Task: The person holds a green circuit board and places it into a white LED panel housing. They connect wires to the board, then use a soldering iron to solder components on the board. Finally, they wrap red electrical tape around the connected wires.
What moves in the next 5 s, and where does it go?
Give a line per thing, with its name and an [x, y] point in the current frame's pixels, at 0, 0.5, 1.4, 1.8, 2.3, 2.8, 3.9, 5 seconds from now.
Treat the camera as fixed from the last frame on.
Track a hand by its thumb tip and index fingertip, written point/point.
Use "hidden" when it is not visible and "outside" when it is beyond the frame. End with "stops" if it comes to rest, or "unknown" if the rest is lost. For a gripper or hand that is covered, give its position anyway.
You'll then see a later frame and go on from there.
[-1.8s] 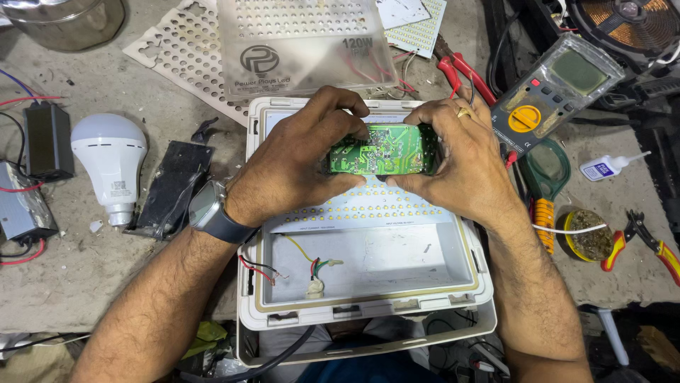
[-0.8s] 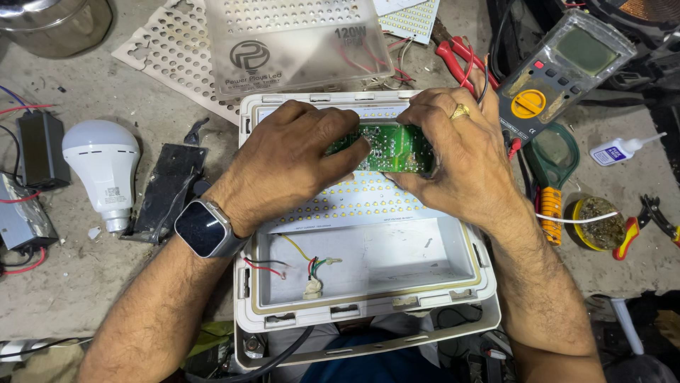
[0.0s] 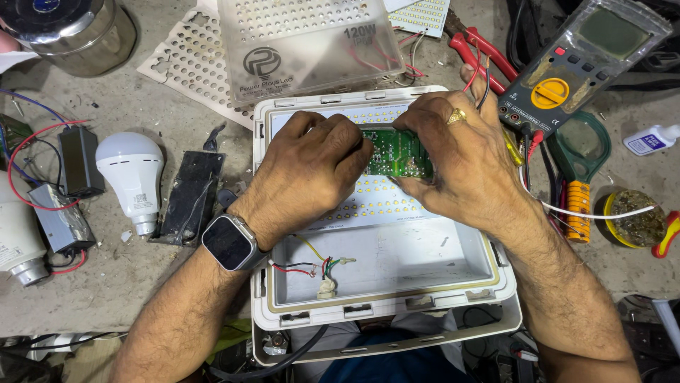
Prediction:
green circuit board: [391, 153] [391, 145] [398, 143] [398, 139] [395, 135] [394, 137] [393, 138] [391, 150]
red and black lead wires: [480, 74] [502, 75] [508, 69] [490, 60] [496, 49] [491, 50] [491, 59] [481, 71]
left hand: [355, 168]/[366, 148] [365, 186]/[349, 144] [363, 186]/[363, 148] [365, 185]/[346, 155] [363, 175]/[342, 157] [363, 179]/[341, 159] [360, 176]/[339, 156] [351, 165]/[370, 142]
right hand: [402, 183]/[401, 122] [411, 172]/[425, 115] [411, 172]/[428, 113] [412, 171]/[430, 106] [404, 164]/[427, 103] [402, 168]/[424, 108] [404, 172]/[422, 110] [399, 177]/[412, 123]

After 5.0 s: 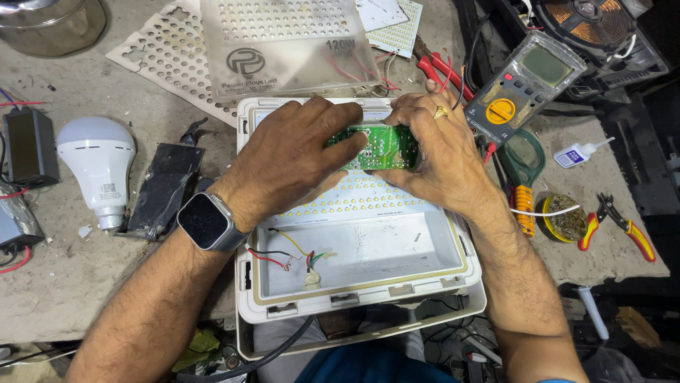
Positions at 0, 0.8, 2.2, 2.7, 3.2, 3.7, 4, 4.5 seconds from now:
green circuit board: [376, 148] [377, 148] [370, 151] [362, 148] stops
red and black lead wires: [455, 83] [461, 82] [448, 85] [443, 84] stops
left hand: [340, 160]/[359, 138] [341, 161]/[360, 138] [338, 177]/[370, 133] [339, 178]/[361, 116] [338, 173]/[359, 82] stops

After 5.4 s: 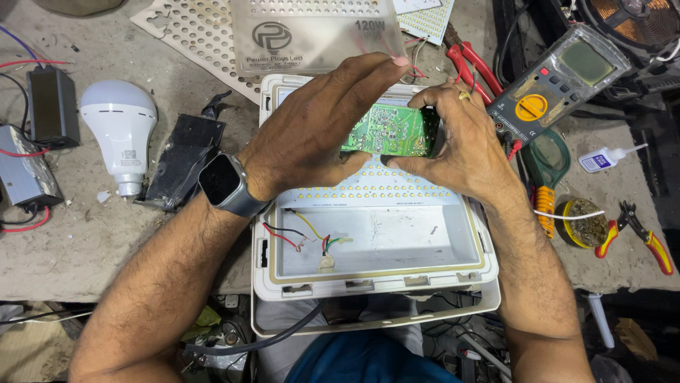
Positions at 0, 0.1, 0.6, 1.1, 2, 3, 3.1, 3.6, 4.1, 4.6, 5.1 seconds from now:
green circuit board: [387, 131] [388, 129] [394, 121] [399, 121] [400, 122] [401, 123] [401, 123] [428, 111] [453, 140] [437, 181] [411, 190]
red and black lead wires: [464, 74] [463, 71] [462, 63] [460, 47] [467, 54] [483, 53] [484, 53] [497, 52] [518, 49] [404, 107] [379, 157]
left hand: [365, 163]/[401, 64] [367, 162]/[393, 66] [375, 160]/[389, 62] [381, 170]/[384, 51] [376, 164]/[387, 54] [365, 158]/[384, 54] [362, 157]/[381, 51] [382, 155]/[366, 55] [402, 209]/[417, 63] [385, 137]/[397, 81] [333, 176]/[316, 161]
right hand: [396, 167]/[417, 105] [396, 166]/[417, 106] [398, 159]/[421, 94] [403, 153]/[416, 83] [405, 158]/[419, 92] [405, 161]/[418, 98] [404, 159]/[417, 97] [507, 141]/[489, 54] [489, 186]/[465, 92] [400, 224]/[412, 142] [390, 225]/[402, 154]

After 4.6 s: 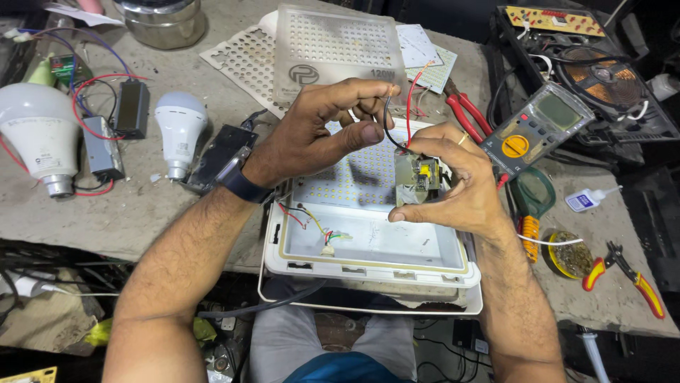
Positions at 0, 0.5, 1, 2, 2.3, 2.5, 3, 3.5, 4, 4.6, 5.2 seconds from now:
green circuit board: [421, 178] [402, 188] [388, 214] [382, 258] [382, 265] stops
red and black lead wires: [397, 119] [377, 158] [363, 183] [349, 231] [351, 212] [346, 212] [316, 219] [316, 218] [320, 214] [329, 213] [354, 214]
left hand: [381, 137]/[392, 97] [339, 164]/[328, 152] [326, 189]/[308, 181] [346, 218]/[327, 214] [334, 221]/[329, 214] [319, 228]/[315, 222] [313, 245]/[277, 221] [299, 236]/[291, 214] [297, 229]/[293, 223] [302, 234]/[290, 221] [262, 226]/[272, 220]
right hand: [392, 219]/[405, 150] [385, 223]/[397, 162] [375, 242]/[382, 174] [374, 271]/[358, 208] [355, 233]/[339, 200] [342, 233]/[341, 219] [335, 235]/[329, 221] [327, 233]/[321, 220] [328, 227]/[322, 218] [330, 226]/[322, 214] [355, 216]/[339, 201]

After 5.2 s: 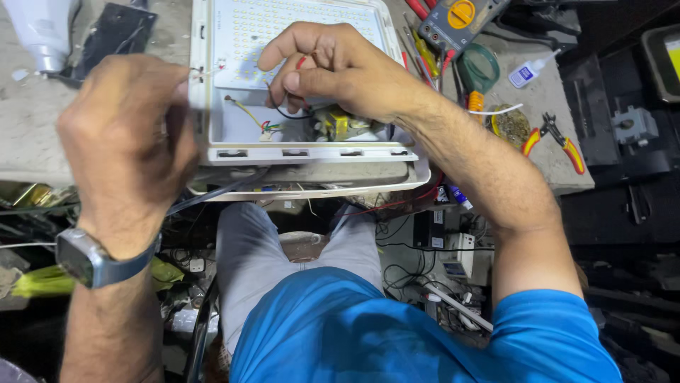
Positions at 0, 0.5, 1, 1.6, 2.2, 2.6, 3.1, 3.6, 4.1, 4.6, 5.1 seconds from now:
red and black lead wires: [287, 85] [288, 96] [286, 94] [286, 89] [286, 72] [282, 79] [284, 81] [244, 85] [209, 91] [206, 83] [204, 102]
left hand: [171, 102]/[180, 88] [186, 103]/[170, 102] [195, 124]/[173, 103] [173, 77]/[132, 44] [231, 100]/[237, 103] [231, 85]/[245, 72] [230, 86]/[241, 78] [233, 78]/[208, 77] [198, 78]/[182, 94] [175, 119]/[183, 95] [189, 121]/[169, 116]
right hand: [288, 86]/[266, 70] [297, 126]/[276, 100] [278, 125]/[279, 112] [281, 118]/[279, 108] [273, 92]/[273, 88] [259, 91]/[250, 83] [250, 95]/[239, 77] [205, 91]/[195, 75] [173, 102]/[160, 88] [185, 101]/[173, 95] [173, 110]/[172, 101]

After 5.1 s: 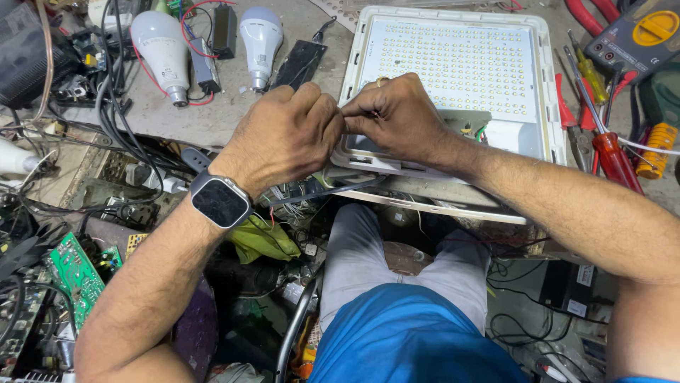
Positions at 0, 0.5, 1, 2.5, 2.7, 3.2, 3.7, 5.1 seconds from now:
red and black lead wires: [345, 115] [346, 124] [348, 116] [345, 117] [349, 117] [345, 114] [346, 114] [367, 97]
left hand: [332, 128]/[320, 124] [338, 109]/[340, 130] [325, 130]/[327, 120] [318, 128]/[328, 104] [329, 134]/[327, 124] [323, 123]/[323, 99] [343, 109]/[341, 129] [358, 69]/[348, 57]
right hand: [324, 119]/[324, 113] [327, 131]/[330, 124] [330, 117]/[332, 116] [334, 122]/[338, 115] [337, 126]/[337, 117] [334, 113]/[337, 113] [339, 116]/[341, 112] [401, 118]/[402, 76]

